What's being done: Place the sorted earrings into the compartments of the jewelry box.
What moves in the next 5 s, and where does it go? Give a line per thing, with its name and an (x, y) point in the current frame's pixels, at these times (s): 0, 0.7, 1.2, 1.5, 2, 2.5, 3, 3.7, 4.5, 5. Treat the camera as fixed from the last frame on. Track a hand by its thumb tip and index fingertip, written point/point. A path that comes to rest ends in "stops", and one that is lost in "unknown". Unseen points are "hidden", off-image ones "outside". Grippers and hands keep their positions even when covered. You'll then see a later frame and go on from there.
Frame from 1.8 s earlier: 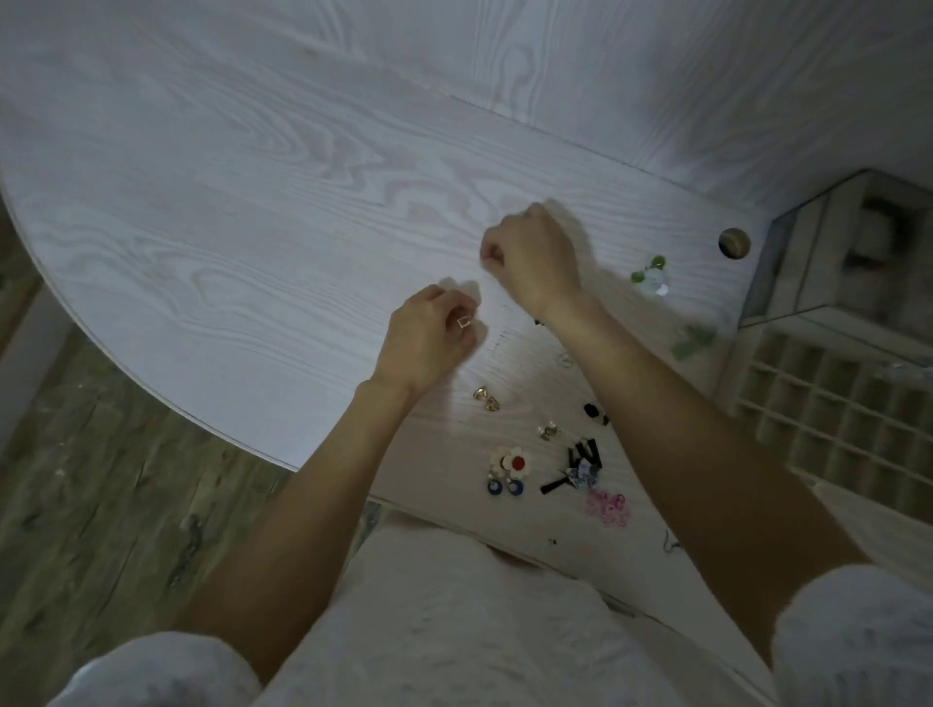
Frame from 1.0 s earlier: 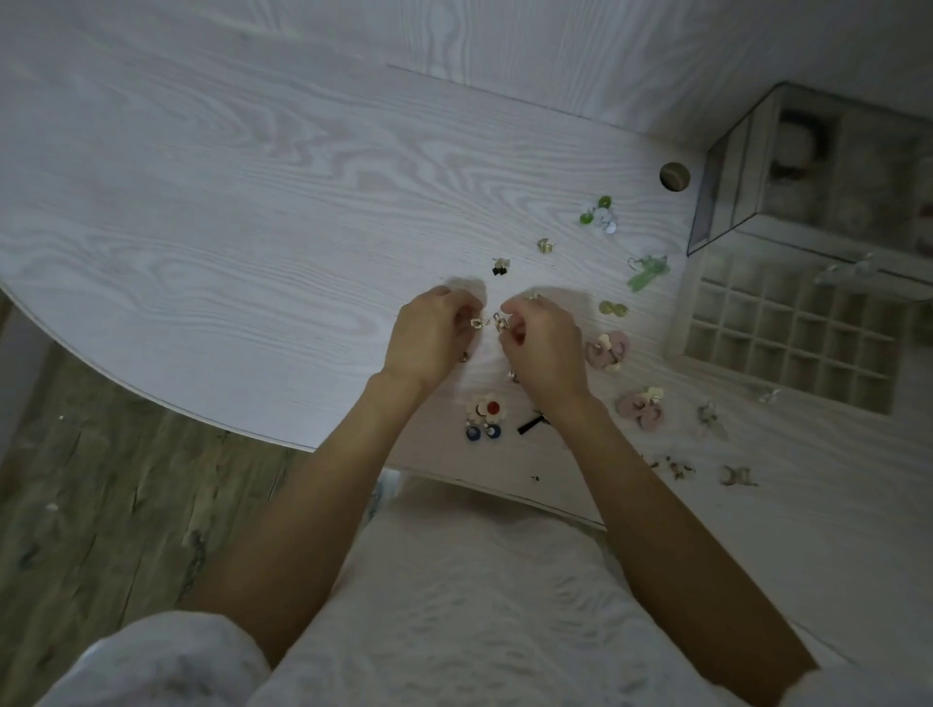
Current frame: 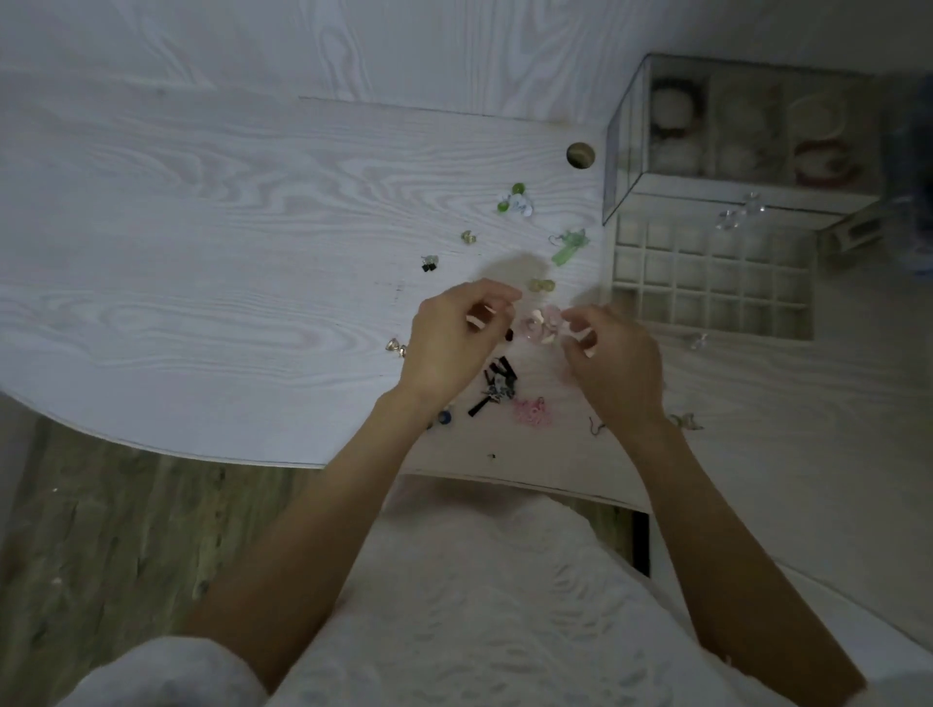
pale pink hoop earring: (535, 328) (538, 320) (620, 297) (631, 303) (628, 307) hidden hidden (631, 303) stops
pale pink hoop earring: (551, 322) (556, 324) (651, 301) (672, 295) (631, 304) stops
pink and cream earring: (578, 370) (578, 370) (578, 370) (578, 370) (578, 370) (578, 370) (578, 370) (568, 367) (653, 306) (658, 306)
pink and cream earring: (593, 371) (593, 371) (593, 371) (593, 371) (593, 371) (593, 371) (593, 371) (592, 374) (673, 307) (675, 306)
left hand: (506, 307)/(517, 298) (545, 325)/(546, 315) (621, 305)/(627, 294) (632, 299)/(632, 285) (620, 313)/(618, 289) (612, 311)/(611, 289) (618, 312)/(615, 293) (571, 369)/(568, 354) (669, 315)/(662, 296) (650, 321)/(657, 314)
right hand: (567, 332)/(564, 314) (559, 329)/(561, 304) (649, 300)/(646, 303) (670, 292)/(670, 290) (643, 299)/(641, 298) (628, 302)/(634, 301) (614, 308)/(627, 307) (597, 376)/(597, 361) (675, 306)/(679, 299) (700, 324)/(682, 315)

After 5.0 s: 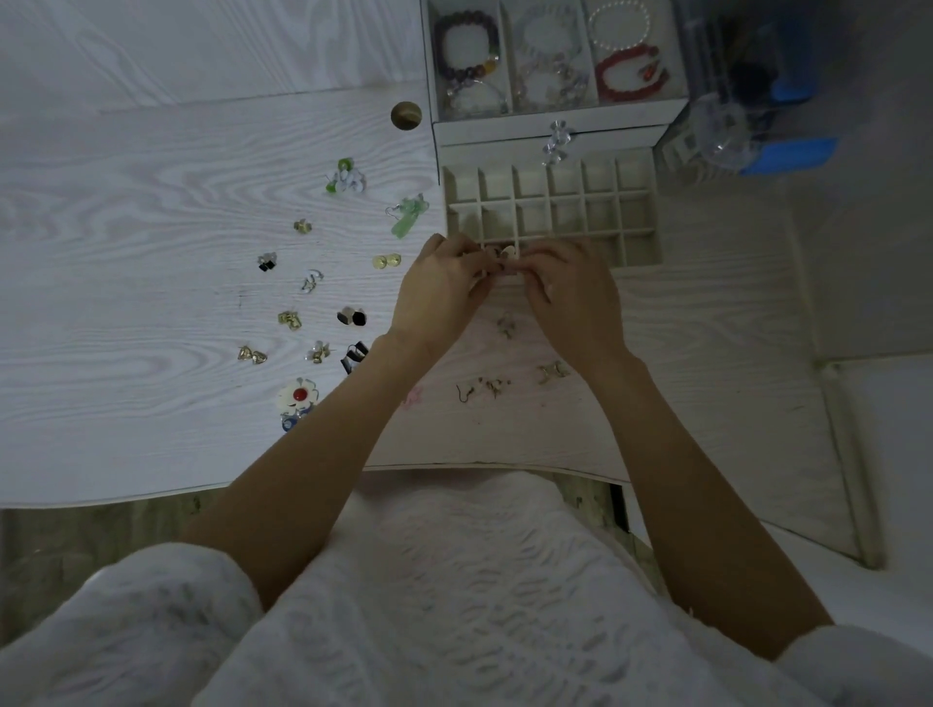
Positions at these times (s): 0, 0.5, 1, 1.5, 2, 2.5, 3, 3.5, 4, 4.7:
silver crystal earring: (504, 325) (504, 325) (480, 324) (517, 251) (530, 254) stops
silver crystal earring: (510, 329) (510, 329) (552, 308) (555, 251) (536, 255) stops
gold crescent earring: (544, 373) (544, 373) (544, 373) (544, 373) (544, 373) (537, 370) (565, 266) (560, 258) stops
gold crescent earring: (558, 370) (558, 370) (558, 370) (558, 370) (558, 370) (563, 371) (586, 254) (571, 251) stops
thin hook dangle earring: (468, 391) (468, 391) (468, 391) (468, 391) (468, 391) (468, 391) (468, 391) (468, 391) (468, 391) (482, 365)
thin hook dangle earring: (494, 386) (494, 386) (494, 386) (494, 386) (494, 386) (494, 386) (494, 386) (494, 386) (494, 386) (512, 369)
left hand: (485, 276)/(492, 268) (503, 342)/(504, 306) (475, 331)/(477, 328) (524, 256)/(528, 247) (534, 330)/(537, 304) (539, 375)/(533, 362) (558, 273)/(557, 260) (539, 280)/(541, 269) (478, 402)/(478, 357) (467, 373)/(477, 357)
right hand: (531, 269)/(518, 263) (528, 344)/(530, 314) (545, 305)/(543, 302) (564, 242)/(555, 247) (587, 350)/(572, 324) (564, 372)/(563, 357) (586, 262)/(588, 255) (577, 258)/(565, 243) (493, 403)/(496, 367) (513, 371)/(514, 364)

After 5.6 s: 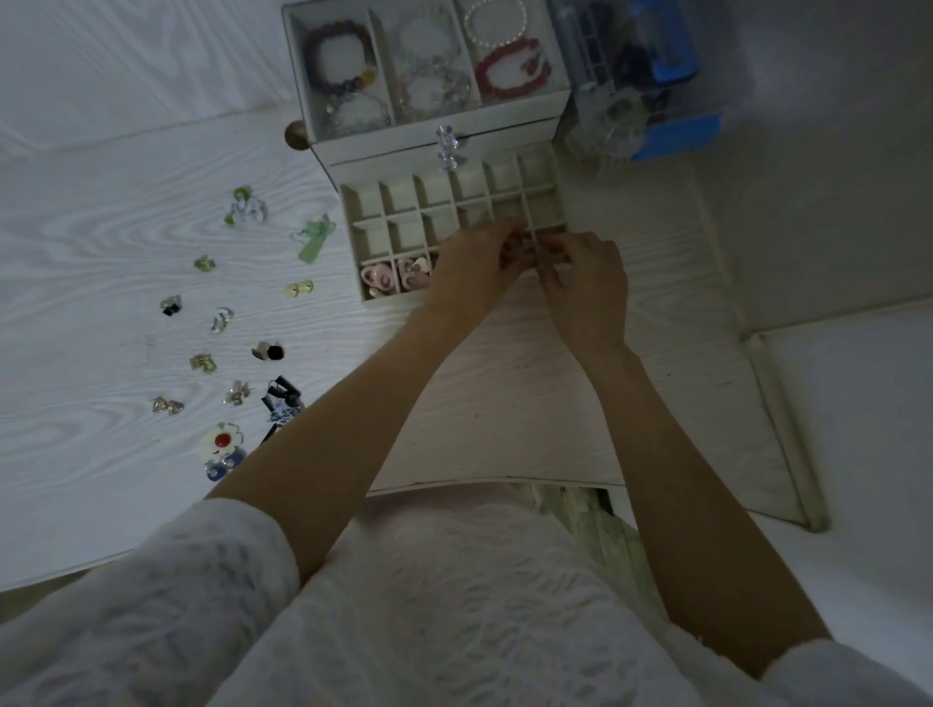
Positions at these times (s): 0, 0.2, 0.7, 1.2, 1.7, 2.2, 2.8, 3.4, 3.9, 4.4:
thin hook dangle earring: (536, 248) (529, 252) (518, 261) stops
bright pink beaded earring: (308, 429) (308, 429) (308, 429) (308, 429) (319, 420) (338, 401) (368, 240) hidden hidden (374, 245)
bright pink beaded earring: (334, 427) (334, 427) (334, 427) (334, 427) (380, 405) (384, 259) (383, 236) hidden hidden (377, 244)
green ribbon earring: (312, 238) (312, 238) (312, 238) (312, 238) (312, 238) (312, 238) (312, 238) (312, 238) (300, 242) (372, 218)
green ribbon earring: (321, 236) (321, 236) (321, 236) (321, 236) (321, 236) (321, 236) (321, 236) (321, 236) (312, 236) (397, 203)
left hand: (532, 254)/(525, 229) (509, 265)/(524, 226) (444, 296)/(445, 271) (307, 461)/(292, 422) (323, 420)/(319, 400) (344, 408)/(340, 399) (367, 240)/(363, 229) (284, 241)/(269, 225) (295, 247)/(292, 248) (345, 220)/(345, 218)
right hand: (546, 261)/(542, 242) (544, 268)/(534, 251) (524, 296)/(514, 280) (337, 443)/(320, 401) (378, 414)/(375, 393) (373, 265)/(372, 257) (389, 248)/(375, 222) (325, 237)/(303, 211) (322, 228)/(307, 219) (404, 194)/(397, 189)

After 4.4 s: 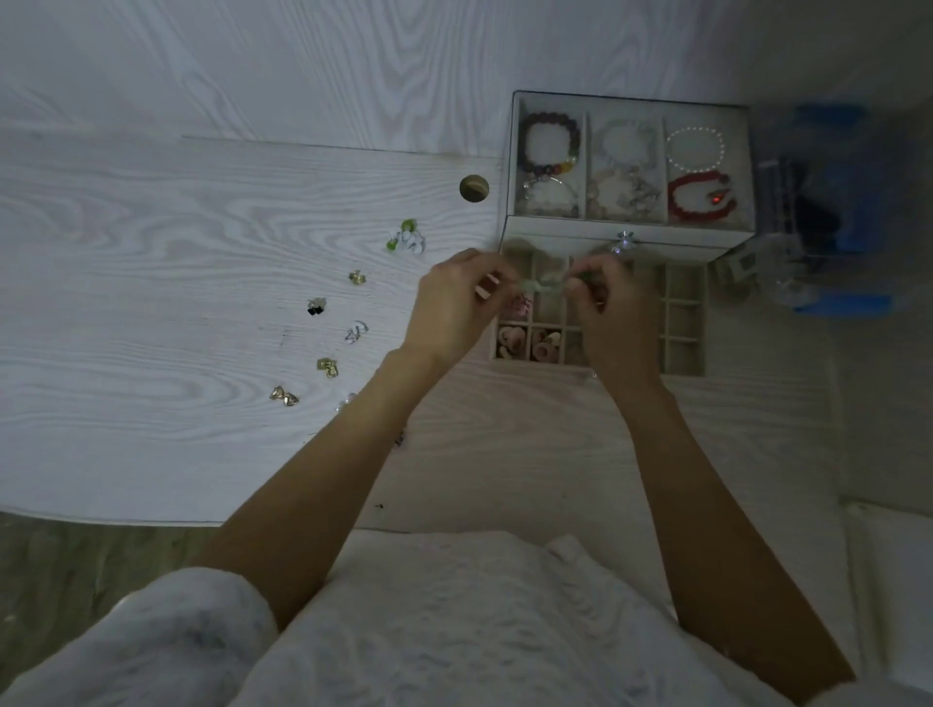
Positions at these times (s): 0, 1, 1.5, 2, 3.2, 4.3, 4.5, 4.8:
green ribbon earring: (531, 287) (538, 301) stops
green ribbon earring: (560, 281) (551, 302) (547, 311) stops
green and white flower earring: (398, 242) (397, 249) (397, 253) (421, 263) (510, 276) stops
green and white flower earring: (413, 235) (413, 235) (412, 242) (508, 268) (522, 277) stops
black bow earring: (378, 436) (378, 436) (378, 436) (378, 436) (378, 436) (399, 423) (444, 368) (529, 268)
black bow earring: (391, 419) (391, 419) (391, 419) (391, 419) (391, 419) (478, 413) (522, 351) (583, 259)
left hand: (513, 285)/(512, 282) (403, 263)/(400, 241) (395, 256)/(392, 248) (428, 265)/(419, 265) (347, 414)/(350, 395) (406, 425)/(400, 422) (446, 370)/(436, 371) (529, 280)/(526, 273)
right hand: (574, 279)/(568, 272) (513, 281)/(497, 274) (414, 250)/(410, 226) (506, 266)/(506, 272) (433, 420)/(418, 400) (477, 413)/(468, 402) (521, 354)/(512, 341) (577, 261)/(569, 249)

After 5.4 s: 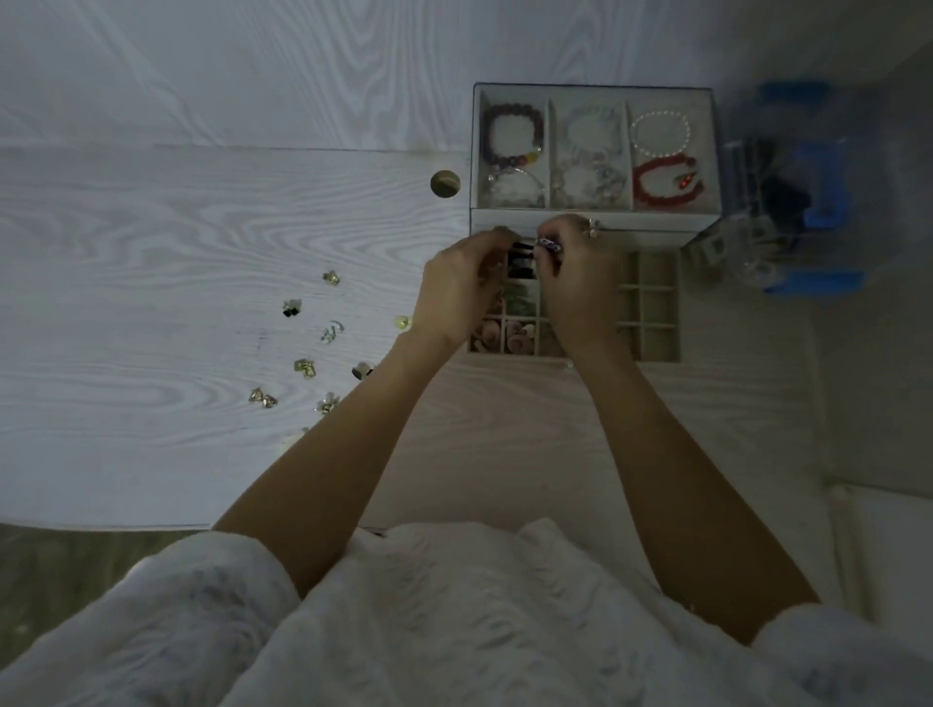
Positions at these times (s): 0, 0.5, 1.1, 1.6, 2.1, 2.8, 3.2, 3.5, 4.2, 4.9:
black bow earring: (545, 245) (519, 257) stops
red, white and blue flower earring: (293, 457) (293, 457) (293, 457) (293, 457) (293, 457) (293, 457) (293, 457) (294, 458) (319, 456) (544, 311)
red, white and blue flower earring: (305, 445) (305, 445) (305, 445) (305, 445) (305, 445) (305, 445) (305, 445) (310, 444) (356, 457) (584, 301)
left hand: (493, 271)/(512, 243) (493, 307)/(506, 294) (488, 312)/(499, 303) (488, 324)/(490, 315) (485, 325)/(492, 308) (416, 349)/(432, 328) (297, 468)/(277, 424) (307, 464)/(297, 432) (328, 461)/(316, 445) (546, 323)/(546, 314)
right hand: (543, 245)/(542, 235) (544, 290)/(530, 268) (554, 293)/(536, 273) (533, 313)/(515, 285) (530, 318)/(516, 297) (494, 339)/(475, 311) (343, 455)/(325, 421) (319, 457)/(302, 425) (364, 451)/(352, 439) (585, 303)/(589, 295)

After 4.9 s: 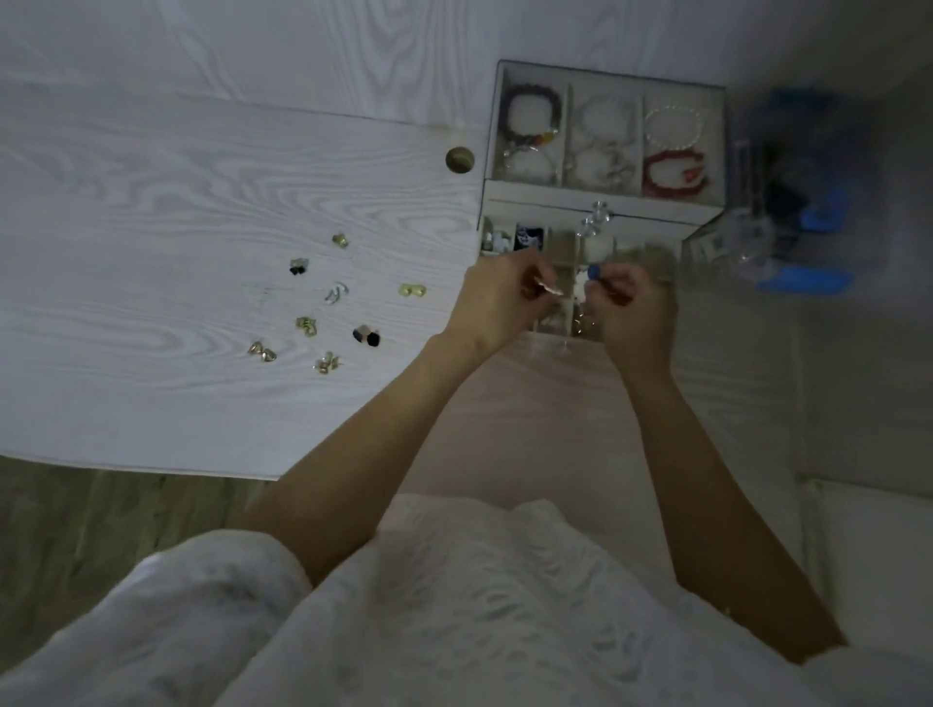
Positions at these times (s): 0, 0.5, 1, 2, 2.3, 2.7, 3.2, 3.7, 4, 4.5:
red, white and blue flower earring: (586, 281) (567, 267) (557, 271) stops
black oval earring: (359, 334) (359, 334) (359, 334) (359, 334) (359, 335) (360, 336) (441, 325) (563, 248) (559, 247) (550, 245)
black oval earring: (373, 338) (373, 338) (373, 338) (373, 338) (374, 338) (374, 338) (509, 300) (576, 252) (568, 251) (555, 249)
left hand: (548, 298)/(548, 289) (540, 300)/(546, 273) (535, 302)/(528, 272) (534, 302)/(534, 289) (444, 284)/(455, 272) (357, 342)/(361, 332) (436, 325)/(432, 319) (556, 236)/(561, 226) (551, 256)/(552, 244) (342, 351)/(340, 333)
right hand: (586, 283)/(591, 276) (568, 268)/(570, 267) (565, 281)/(559, 272) (573, 278)/(565, 274) (506, 297)/(498, 292) (373, 341)/(372, 327) (501, 301)/(504, 297) (574, 253)/(571, 243) (578, 255)/(568, 241) (455, 332)/(437, 329)

